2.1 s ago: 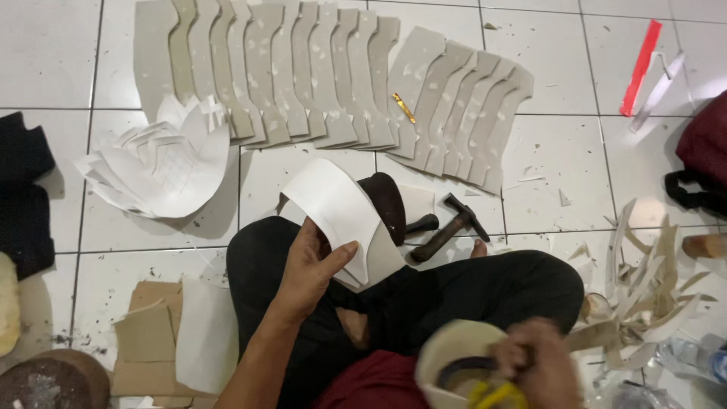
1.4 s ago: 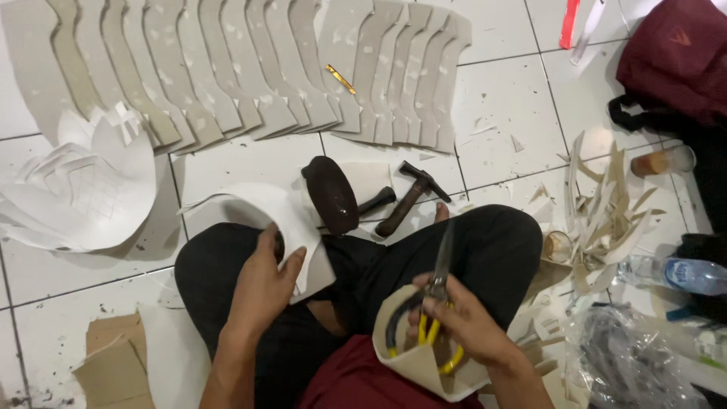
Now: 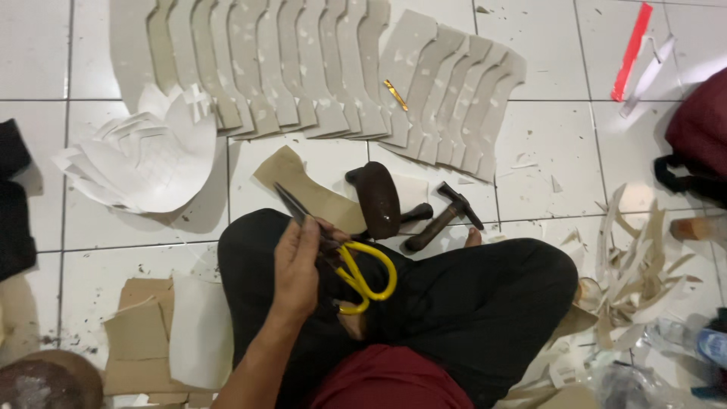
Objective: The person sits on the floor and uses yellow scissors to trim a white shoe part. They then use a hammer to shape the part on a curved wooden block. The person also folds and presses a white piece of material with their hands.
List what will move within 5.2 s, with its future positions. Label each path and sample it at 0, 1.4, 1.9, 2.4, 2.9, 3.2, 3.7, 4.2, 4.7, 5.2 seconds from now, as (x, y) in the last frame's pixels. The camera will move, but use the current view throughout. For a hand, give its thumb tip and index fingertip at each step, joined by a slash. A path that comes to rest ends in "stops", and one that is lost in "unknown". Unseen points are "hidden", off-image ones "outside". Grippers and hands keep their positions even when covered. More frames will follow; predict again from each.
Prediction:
yellow-handled scissors: (335, 248) (440, 265) (408, 241) (416, 227) (404, 281) (394, 275) (344, 263) (374, 283) (379, 285) (383, 283)
white shoe part with beige backing: (309, 193) (297, 182) (315, 252) (350, 280) (287, 176) (306, 205) (293, 195) (304, 203) (298, 194) (299, 195)
left hand: (309, 219)/(329, 226) (330, 212)/(331, 203) (334, 269)/(319, 250) (337, 280)/(351, 276) (320, 212)/(307, 182) (327, 238)/(330, 212) (324, 226)/(328, 201) (345, 233)/(348, 208) (346, 223)/(341, 198) (348, 223)/(344, 199)
right hand: (613, 379)/(609, 373) (416, 275)/(425, 264) (378, 261)/(383, 258) (377, 253)/(389, 249) (410, 288)/(384, 305) (384, 276)/(374, 275) (404, 282)/(397, 263) (363, 316)/(348, 290) (372, 302)/(355, 268) (374, 292)/(361, 289)

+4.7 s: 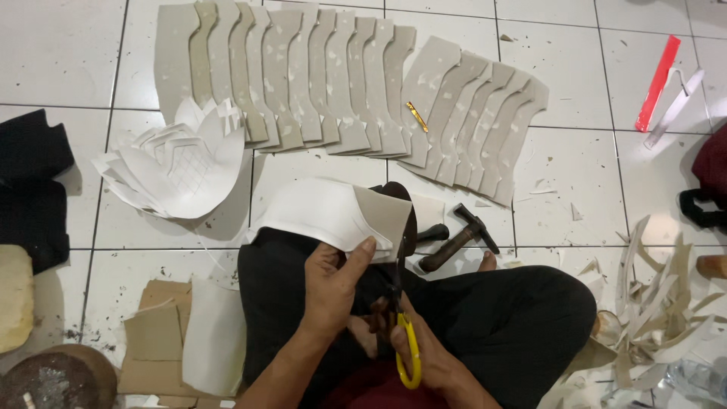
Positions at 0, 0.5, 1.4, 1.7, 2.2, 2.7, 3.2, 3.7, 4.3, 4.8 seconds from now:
yellow-handled scissors: (400, 307) (404, 305) (397, 305) (397, 317) (408, 330) (419, 347) (479, 284) (410, 318) (426, 329) (428, 319)
white shoe part with beige backing: (329, 214) (331, 214) (342, 218) (344, 218) (361, 225) (388, 233) (409, 251) (343, 228) (361, 272) (369, 283)
left hand: (373, 244)/(370, 219) (376, 244)/(373, 221) (371, 258)/(367, 234) (356, 240)/(350, 217) (389, 254)/(380, 231) (420, 274)/(413, 252) (429, 299)/(427, 272) (347, 221)/(340, 190) (371, 264)/(378, 240) (386, 275)/(395, 232)
right hand: (393, 324)/(376, 287) (395, 314)/(381, 309) (392, 323)/(390, 334) (387, 321)/(377, 331) (394, 305)/(384, 334) (419, 313)/(411, 295) (451, 296)/(450, 276) (396, 336)/(395, 333) (424, 349)/(389, 328) (426, 334)/(408, 335)

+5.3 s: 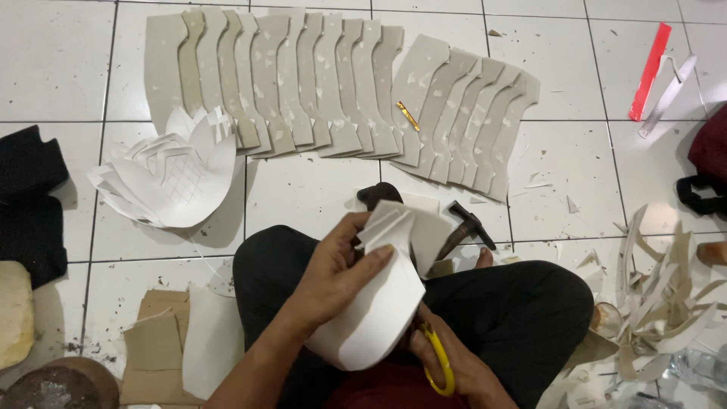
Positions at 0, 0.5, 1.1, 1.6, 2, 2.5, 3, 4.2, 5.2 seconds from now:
yellow-handled scissors: (429, 341) (436, 358) (437, 308) (442, 309) (470, 286) (539, 258) (517, 246) (501, 215) (504, 226)
white shoe part with beige backing: (377, 293) (405, 303) (382, 308) (378, 314) (399, 311) (436, 313) (238, 246) (140, 239) (140, 239)
left hand: (389, 253)/(391, 225) (412, 259)/(409, 228) (402, 273)/(415, 241) (405, 280)/(421, 250) (424, 278)/(420, 261) (420, 323)/(426, 303) (214, 261)/(193, 230) (305, 238)/(292, 230) (303, 228)/(295, 225)
right hand: (409, 331)/(387, 296) (383, 308)/(377, 286) (429, 317)/(407, 296) (433, 315)/(424, 318) (446, 313)/(464, 286) (477, 265)/(494, 264) (480, 251)/(483, 259) (506, 231)/(508, 218) (496, 168)/(514, 173)

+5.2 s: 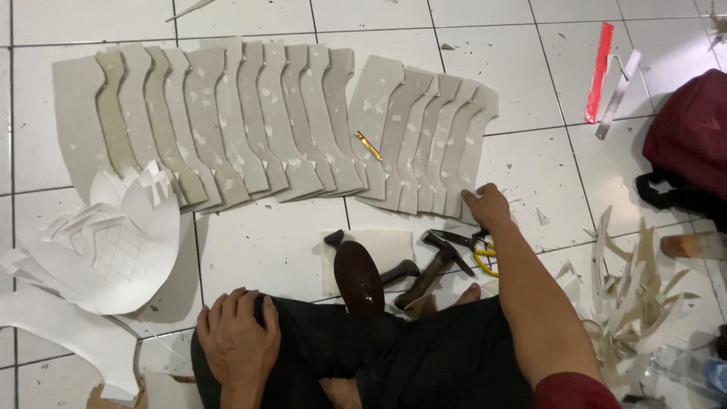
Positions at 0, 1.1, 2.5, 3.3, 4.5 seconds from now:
white shoe part with beige backing: (477, 150) (512, 144) (509, 167) (609, 167) (572, 221)
small fanned stack of grey shoe parts: (418, 139) (448, 150) (430, 156) (433, 158) (436, 150)
left hand: (266, 299)/(256, 296) (262, 296)/(255, 290) (468, 209)/(465, 210) (473, 234)/(462, 220) (506, 158)/(497, 179)
right hand: (464, 191)/(483, 192) (508, 180)/(514, 169) (516, 194)/(525, 185) (642, 192)/(646, 176) (577, 215)/(589, 211)

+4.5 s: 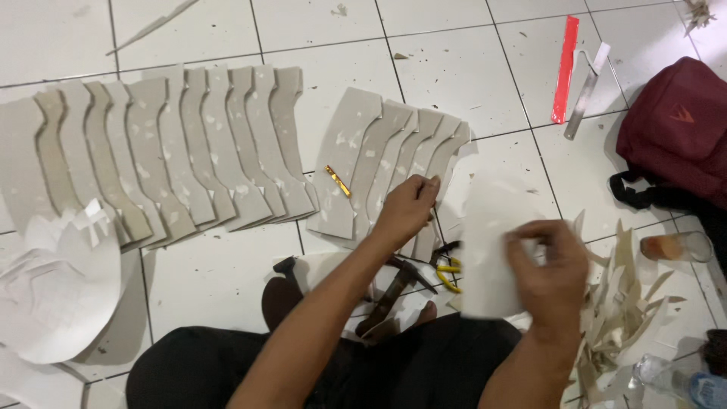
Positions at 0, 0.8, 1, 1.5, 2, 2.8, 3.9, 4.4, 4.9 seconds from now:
white shoe part with beige backing: (500, 250) (246, 362) (230, 374) (253, 382) (261, 380) outside stops
hammer: (389, 298) (389, 298) (380, 307) (408, 275) (400, 306) (287, 353) (291, 345) (279, 354) (283, 347)
left hand: (437, 181)/(434, 201) (244, 361)/(251, 309) (226, 373)/(230, 317) (258, 361)/(267, 344) (269, 341)/(262, 325) (272, 331)/(272, 325) (275, 325)/(276, 321) (273, 326)/(272, 326) (278, 330)/(272, 330)
right hand: (508, 242)/(519, 237) (404, 267)/(404, 270) (381, 279)/(398, 275) (413, 280)/(416, 262) (383, 314)/(400, 302) (271, 365)/(291, 316) (286, 356)/(293, 313) (290, 352)/(279, 321) (289, 355)/(281, 313)

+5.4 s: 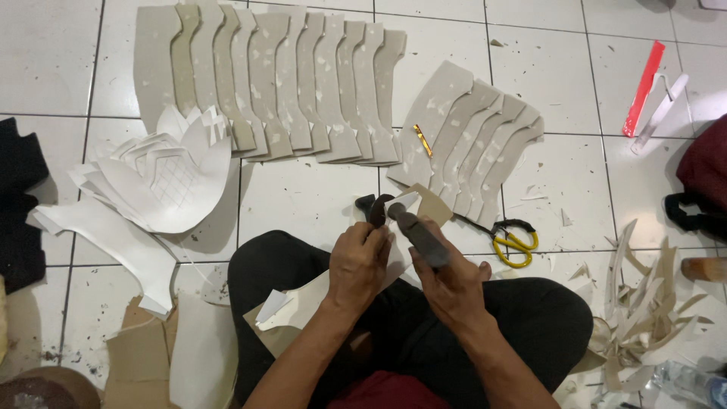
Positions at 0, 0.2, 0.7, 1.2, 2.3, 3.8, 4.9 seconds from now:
white shoe part with beige backing: (320, 290) (318, 288) (371, 280) (385, 266) (383, 264) (394, 251) (398, 244)
hammer: (424, 242) (416, 234) (415, 244) (424, 220) (417, 243) (424, 242) (422, 228)
right hand: (408, 248)/(421, 211) (407, 249)/(420, 211) (405, 255)/(417, 219) (418, 235)/(432, 198) (405, 255)/(416, 219) (408, 252)/(413, 240) (411, 235)/(421, 236)

